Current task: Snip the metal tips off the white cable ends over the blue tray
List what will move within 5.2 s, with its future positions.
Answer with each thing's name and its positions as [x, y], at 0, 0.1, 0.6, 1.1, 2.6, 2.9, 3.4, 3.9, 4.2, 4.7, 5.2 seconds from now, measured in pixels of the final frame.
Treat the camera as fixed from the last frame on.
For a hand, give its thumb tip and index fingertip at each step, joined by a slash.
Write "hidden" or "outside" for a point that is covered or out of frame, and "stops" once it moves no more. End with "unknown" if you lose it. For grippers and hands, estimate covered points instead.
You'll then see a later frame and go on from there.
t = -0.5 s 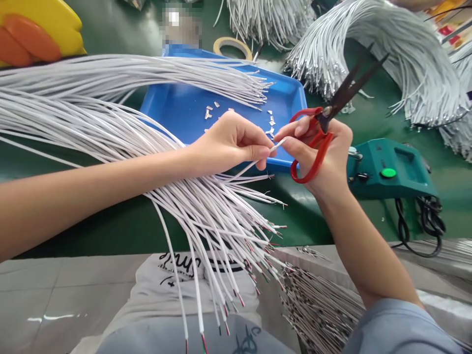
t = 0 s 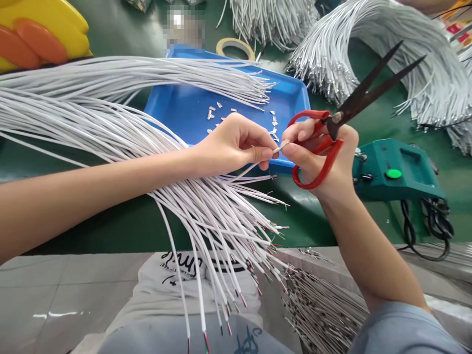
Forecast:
red-handled scissors: [332, 125] [330, 127] [328, 124] [327, 123] [334, 116] [337, 115] [339, 118] [336, 120] [332, 121] [330, 120] [334, 123]
white cable: [246, 170] [247, 171] [245, 171] [246, 167] [204, 64] [204, 66] hidden hidden hidden hidden hidden
white cable: hidden hidden hidden hidden hidden hidden [276, 163] [290, 219] [236, 165] [245, 155] [242, 168]
left hand: [271, 155]/[276, 161] [273, 155]/[276, 160] [273, 155]/[274, 162] [272, 149]/[270, 153] [196, 79]/[196, 86] [189, 74]/[191, 87] [277, 168]/[260, 185] [339, 254]/[300, 253] [292, 151]/[280, 165] [280, 149]/[272, 156] [275, 156]/[272, 159]
right hand: [279, 150]/[299, 145] [279, 148]/[299, 145] [279, 149]/[299, 144] [278, 150]/[293, 144] [313, 113]/[315, 123] [317, 113]/[316, 124] [318, 111]/[316, 122] [311, 118]/[314, 127] [293, 133]/[296, 127] [285, 140]/[292, 133] [285, 137]/[297, 132]

